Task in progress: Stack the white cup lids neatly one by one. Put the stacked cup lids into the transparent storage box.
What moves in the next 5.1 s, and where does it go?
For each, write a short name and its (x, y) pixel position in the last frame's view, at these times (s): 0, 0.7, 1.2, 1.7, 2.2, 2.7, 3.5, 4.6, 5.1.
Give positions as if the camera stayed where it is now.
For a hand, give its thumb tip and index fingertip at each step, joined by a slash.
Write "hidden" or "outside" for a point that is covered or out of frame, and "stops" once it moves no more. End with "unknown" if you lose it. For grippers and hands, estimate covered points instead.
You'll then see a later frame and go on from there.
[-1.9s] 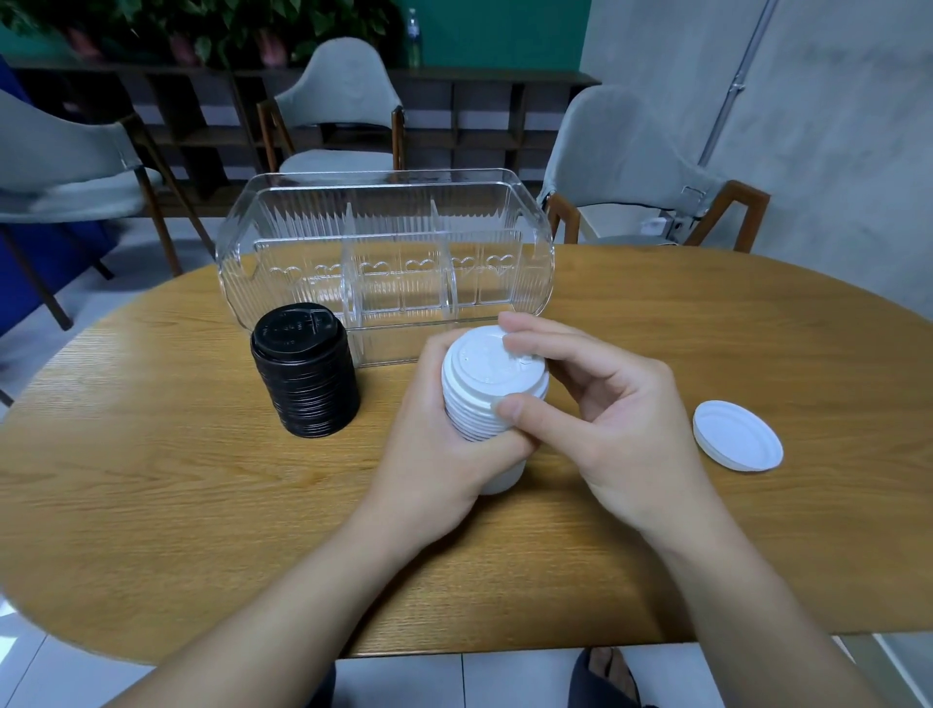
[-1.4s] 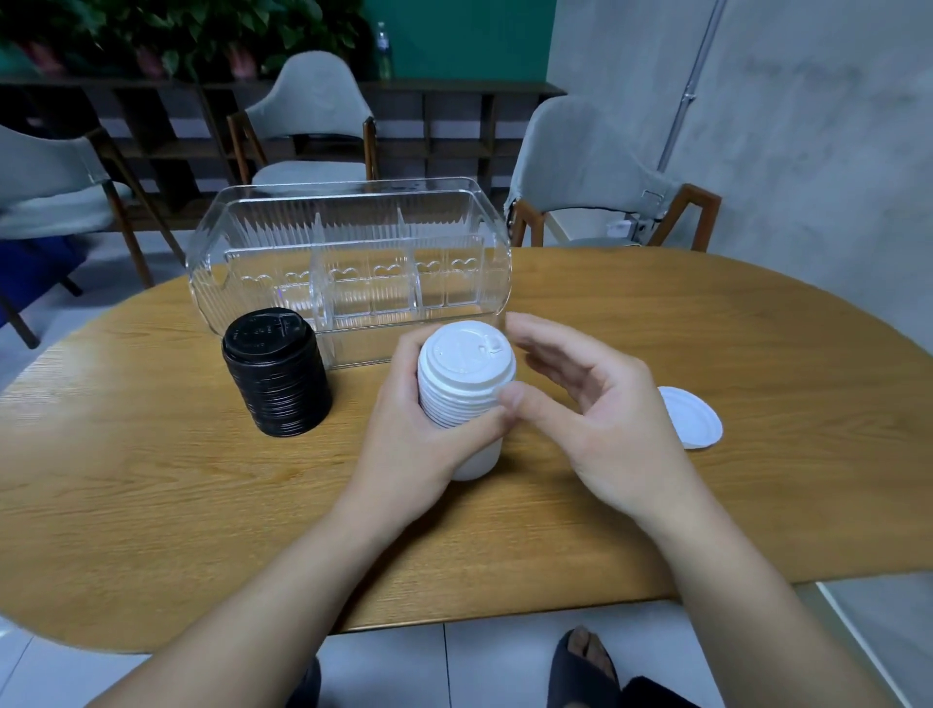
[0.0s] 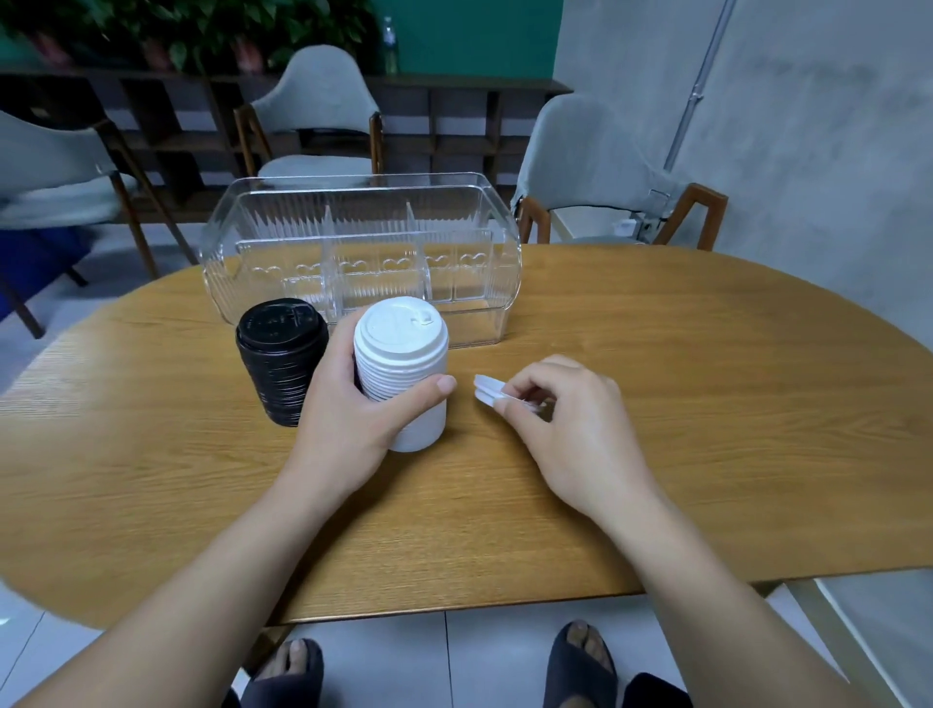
stack of white cup lids: (401, 371) (391, 390) (391, 390) (378, 368) (392, 380) (395, 381) (393, 385) (424, 327) (426, 272)
white cup lid: (503, 394) (466, 339) (433, 343) (404, 312) (389, 332) (393, 334) hidden hidden hidden
left hand: (451, 383)/(402, 314) (474, 417)/(425, 302) (442, 401)/(409, 310) (447, 387)/(351, 285) (439, 400)/(410, 327) (448, 398)/(405, 324) (448, 432)/(398, 347) (441, 385)/(406, 335) (414, 315)/(413, 293)
right hand: (502, 404)/(509, 409) (524, 332)/(501, 333) (439, 406)/(460, 287) (412, 340)/(421, 289) (409, 375)/(399, 312) (406, 377)/(408, 315) (399, 372)/(410, 305) (423, 340)/(434, 280) (423, 283)/(427, 241)

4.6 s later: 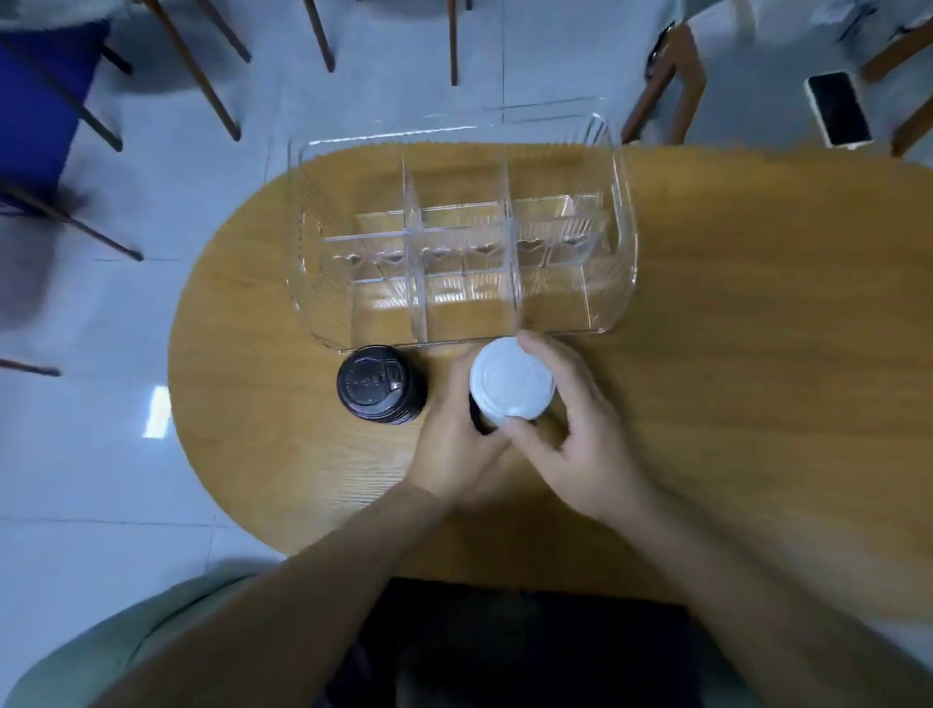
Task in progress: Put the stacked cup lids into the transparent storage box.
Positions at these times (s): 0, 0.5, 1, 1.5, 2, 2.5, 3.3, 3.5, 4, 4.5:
stack of white cup lids: (510, 382) (518, 388) (515, 392) (518, 394) (525, 396) (519, 397) (556, 397) (545, 371) (482, 247) (481, 254)
left hand: (521, 419)/(491, 354) (503, 442)/(503, 377) (466, 408)/(474, 402) (473, 404)/(493, 394) (479, 399)/(493, 393) (466, 409)/(485, 397) (500, 408)/(506, 401) (482, 396)/(491, 381) (439, 300)/(430, 274) (504, 293)/(443, 253)
right hand: (509, 420)/(526, 347) (515, 430)/(524, 345) (534, 368)/(546, 327) (527, 361)/(522, 336) (530, 363)/(530, 339) (510, 448)/(504, 338) (568, 420)/(553, 339) (553, 398)/(535, 296) (487, 275)/(476, 154) (485, 286)/(469, 180)

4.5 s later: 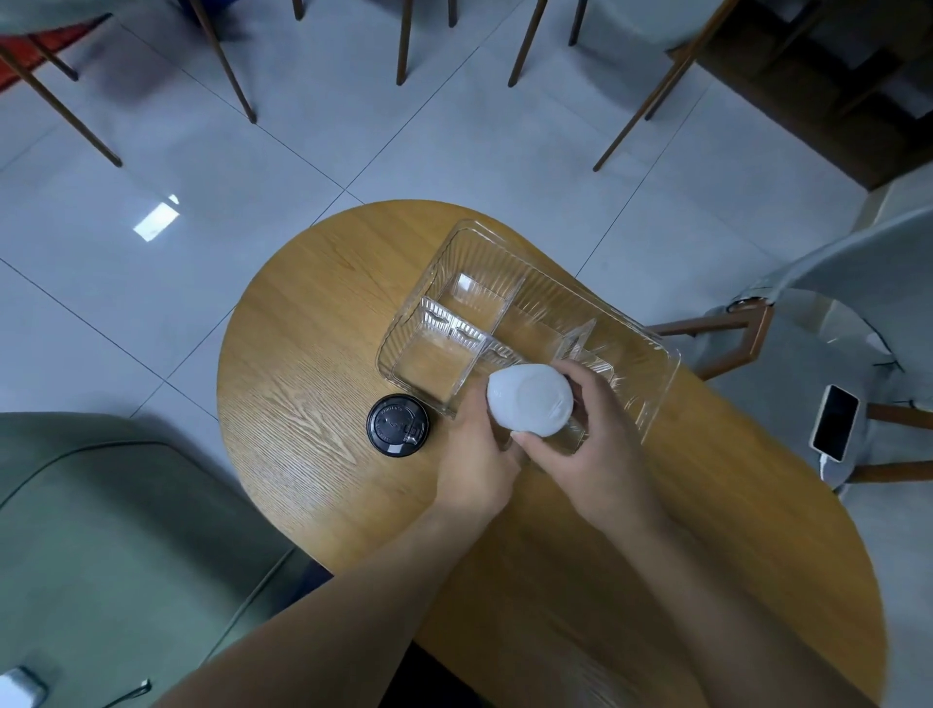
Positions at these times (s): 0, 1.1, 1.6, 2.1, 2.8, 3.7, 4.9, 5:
stack of white cup lids: (529, 399) (512, 390) (490, 389) stops
stack of black cup lids: (398, 425) (398, 425) (398, 425) (398, 425) (392, 426) (418, 440) (440, 357) (442, 355)
left hand: (526, 436)/(505, 377) (492, 432)/(492, 377) (487, 470)/(498, 397) (368, 487)/(360, 455) (397, 447)/(376, 397) (409, 469)/(403, 407) (461, 396)/(412, 337) (457, 395)/(407, 331)
right hand: (519, 438)/(557, 365) (499, 420)/(535, 362) (501, 452)/(539, 394) (390, 481)/(425, 408) (381, 452)/(409, 392) (408, 473)/(435, 416) (439, 386)/(450, 311) (443, 385)/(454, 312)

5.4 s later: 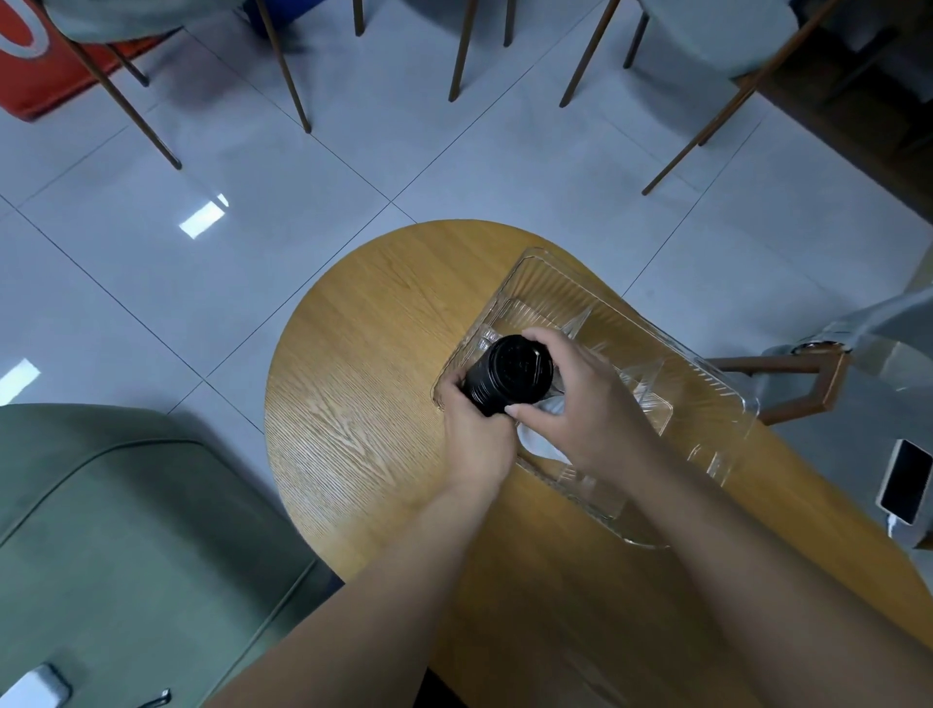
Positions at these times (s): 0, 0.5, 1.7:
left hand: (510, 415)/(476, 375) (471, 365)/(502, 370) (489, 386)/(481, 353)
right hand: (511, 408)/(526, 337) (499, 414)/(526, 346) (508, 403)/(522, 365)

